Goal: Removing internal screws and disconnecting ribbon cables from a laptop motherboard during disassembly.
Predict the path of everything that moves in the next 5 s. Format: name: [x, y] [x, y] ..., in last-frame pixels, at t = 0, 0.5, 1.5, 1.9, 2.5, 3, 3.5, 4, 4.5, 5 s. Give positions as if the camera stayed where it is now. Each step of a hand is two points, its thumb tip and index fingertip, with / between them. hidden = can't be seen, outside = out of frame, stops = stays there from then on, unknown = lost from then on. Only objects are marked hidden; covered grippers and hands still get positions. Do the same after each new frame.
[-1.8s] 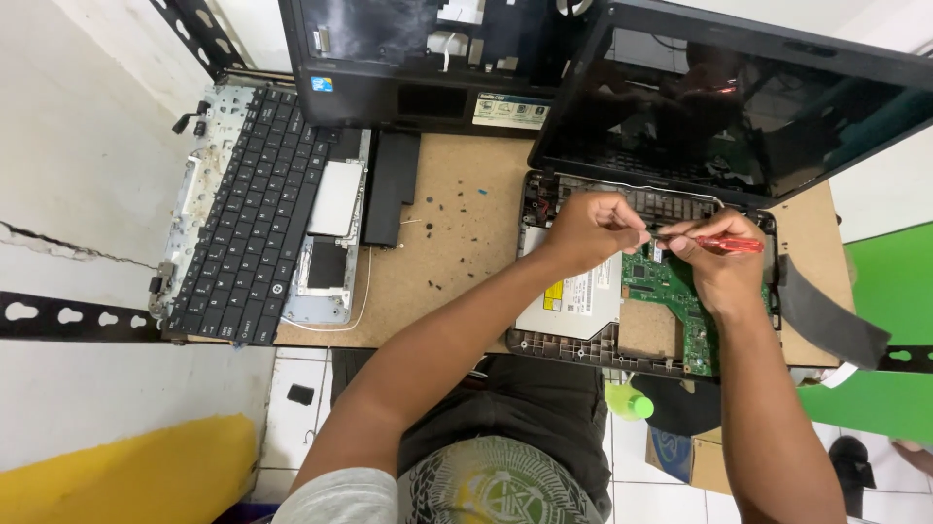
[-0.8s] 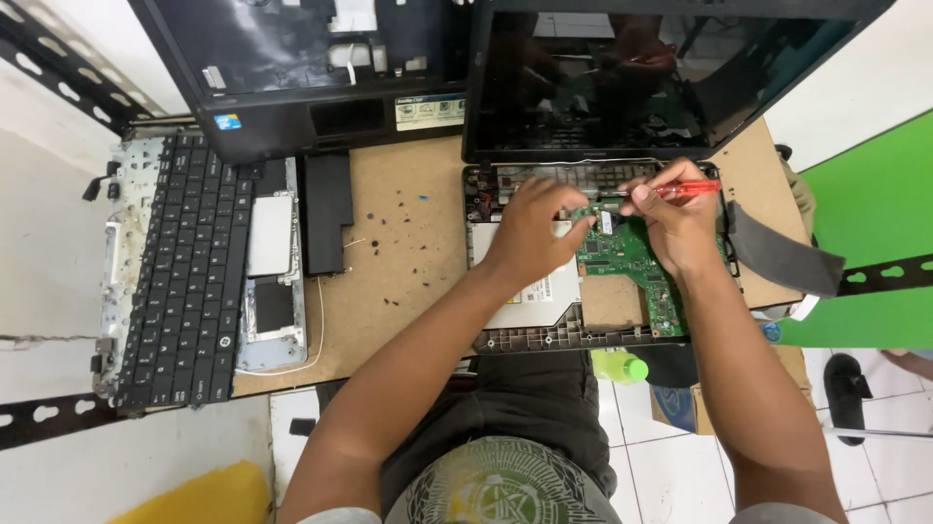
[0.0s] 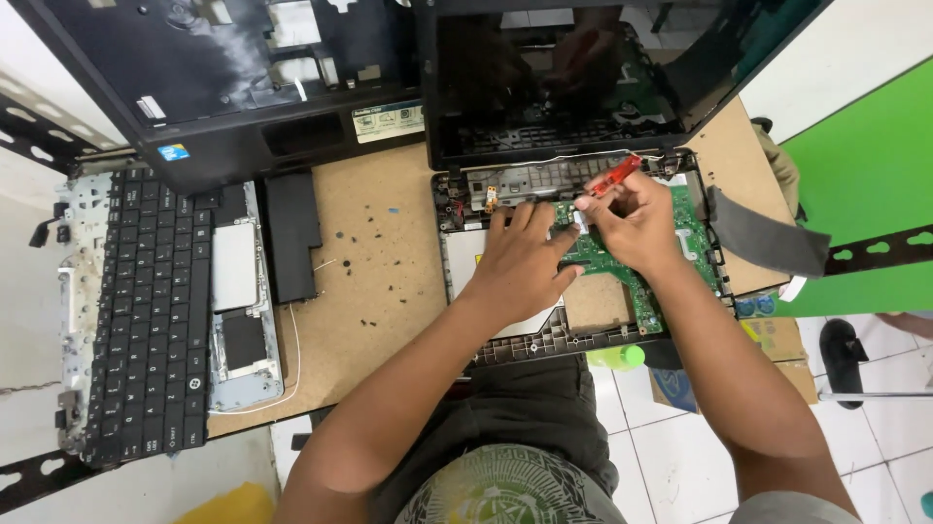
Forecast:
left hand: [575, 270]/[572, 234] [573, 270]/[570, 237] [572, 270]/[569, 239] [570, 257]/[566, 231] [563, 223]/[571, 218] [569, 217]/[570, 219] [566, 214]/[563, 223] stops

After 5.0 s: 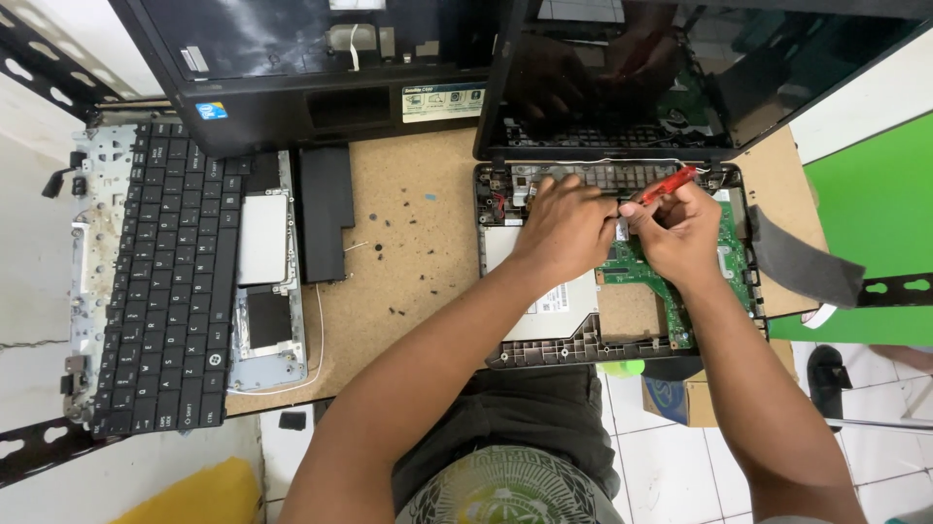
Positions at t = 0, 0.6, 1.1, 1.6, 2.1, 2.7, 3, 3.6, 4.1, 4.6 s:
red-handled screwdriver: [660, 188] [664, 188] [661, 189] [664, 184] [669, 179] [671, 183] [675, 181] [698, 185] [703, 192] [695, 198]
left hand: [614, 217]/[602, 234] [613, 221]/[608, 230] [612, 223]/[612, 222] [614, 223]/[613, 229] [617, 231]/[619, 226] [619, 227]/[613, 224] [620, 223]/[604, 244] [622, 215]/[630, 218] [627, 211]/[633, 209] [626, 213]/[635, 217]
right hand: [626, 201]/[639, 200] [622, 200]/[638, 205] [621, 198]/[639, 206] [626, 197]/[643, 205] [634, 189]/[648, 197] [631, 196]/[645, 202] [632, 198]/[648, 200] [642, 198]/[658, 192] [650, 202]/[662, 195] [646, 209]/[660, 201]

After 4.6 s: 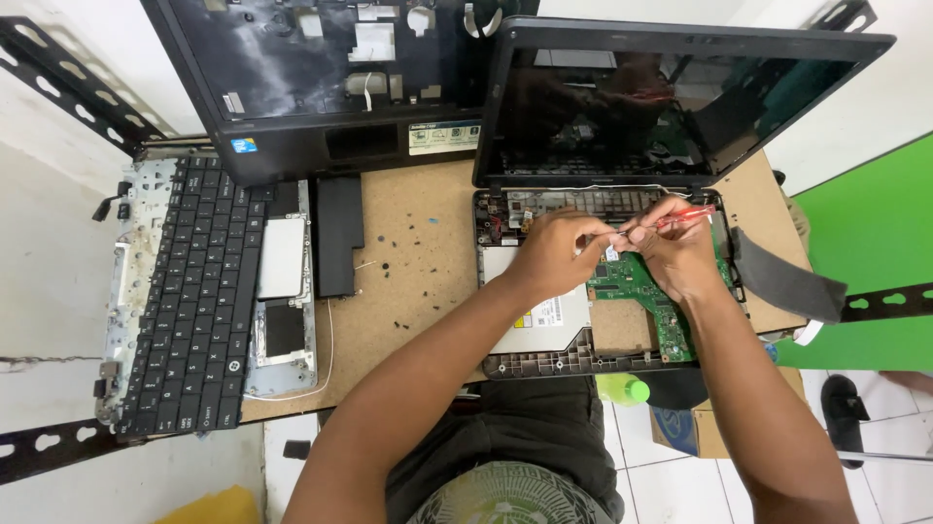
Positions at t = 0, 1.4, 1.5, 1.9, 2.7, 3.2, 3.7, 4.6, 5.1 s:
red-handled screwdriver: [674, 218] [652, 204] [649, 205] [649, 206] [639, 214] [636, 216] stops
left hand: [610, 232]/[618, 235] [597, 244]/[595, 230] [598, 246]/[597, 231] [610, 268]/[594, 235] [609, 267]/[591, 237] [609, 268]/[592, 238] [598, 255]/[590, 245] [597, 246]/[594, 246] [599, 244]/[590, 248]
right hand: [630, 229]/[643, 222] [610, 220]/[623, 214] [609, 219]/[621, 215] [609, 222]/[618, 216] [607, 228]/[609, 217] [604, 229]/[606, 220] [605, 227]/[606, 217] [602, 226]/[608, 224] [600, 227]/[609, 230]

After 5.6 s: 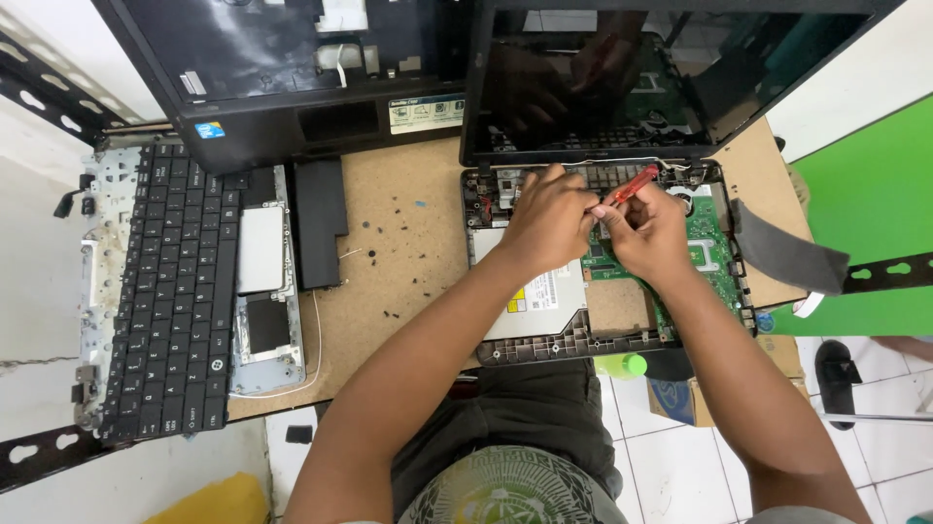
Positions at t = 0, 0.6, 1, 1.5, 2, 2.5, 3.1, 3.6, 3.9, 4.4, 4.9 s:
red-handled screwdriver: [628, 188] [630, 193] [638, 192] [657, 187] [645, 183] [651, 197] [650, 204] [648, 208] [663, 206] [666, 222] [671, 230]
tiny black screw: hidden hidden hidden hidden hidden hidden hidden hidden hidden [535, 243] [609, 229]
left hand: [591, 223]/[586, 225] [593, 221]/[586, 226] [589, 221]/[589, 224] [563, 207]/[556, 209] [387, 262]/[384, 271] [394, 266]/[393, 278] [388, 297]/[398, 290] [407, 284]/[417, 285] [424, 281]/[428, 280] [524, 244]/[533, 237] [607, 221]/[600, 208]
right hand: [596, 202]/[604, 205] [597, 205]/[606, 210] [599, 205]/[613, 205] [607, 194]/[617, 200] [601, 200]/[610, 206] [606, 200]/[609, 215] [609, 210]/[613, 218] [606, 212]/[611, 219] [622, 206]/[625, 215] [607, 226]/[622, 226] [617, 231]/[622, 222]

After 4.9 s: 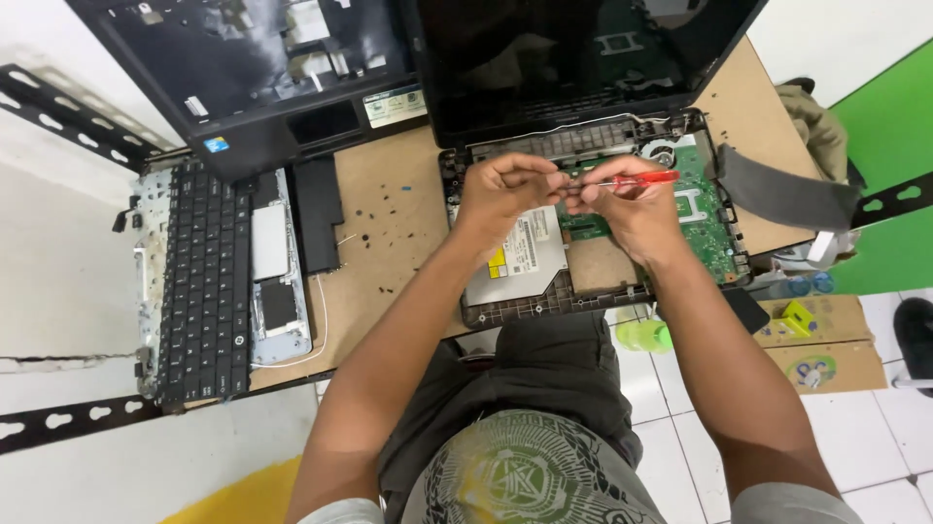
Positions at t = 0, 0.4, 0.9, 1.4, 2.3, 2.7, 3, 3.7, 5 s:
red-handled screwdriver: [633, 179] [637, 180] [636, 180] [630, 191] [625, 194] [627, 192] [641, 172] [615, 157] [614, 160]
left hand: [560, 177]/[556, 166] [557, 182]/[557, 168] [558, 185]/[555, 171] [554, 184]/[551, 171] [553, 187]/[549, 177] [550, 174]/[554, 169] [556, 211]/[564, 198] [577, 237]/[568, 201] [574, 237]/[567, 202]

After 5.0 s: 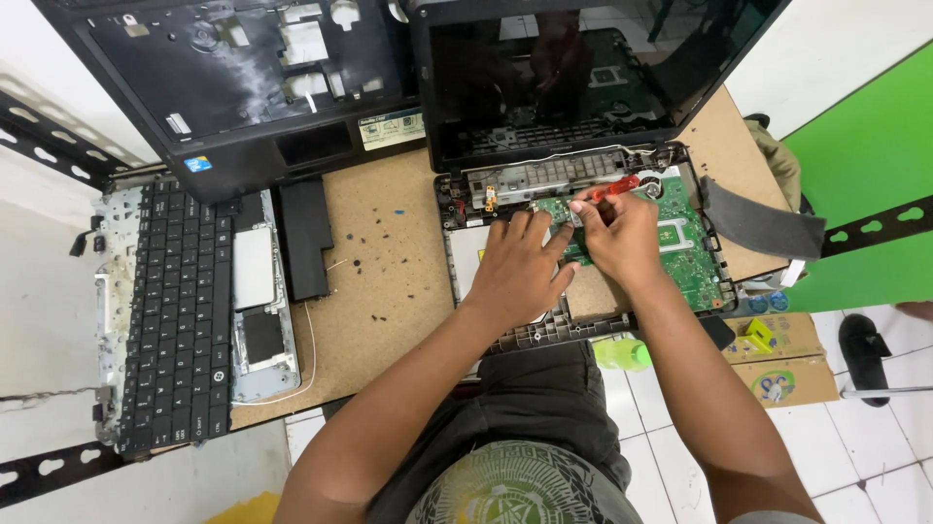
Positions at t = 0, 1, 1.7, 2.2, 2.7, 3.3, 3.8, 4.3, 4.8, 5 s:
red-handled screwdriver: [609, 191] [599, 178] [586, 175] [609, 170] [615, 170] [623, 171] [623, 171] [636, 172] stops
left hand: [573, 266]/[565, 231] [613, 186]/[612, 164] [590, 181]/[592, 160] [552, 189]/[567, 177] [561, 205]/[571, 191] [568, 199]/[572, 198] stops

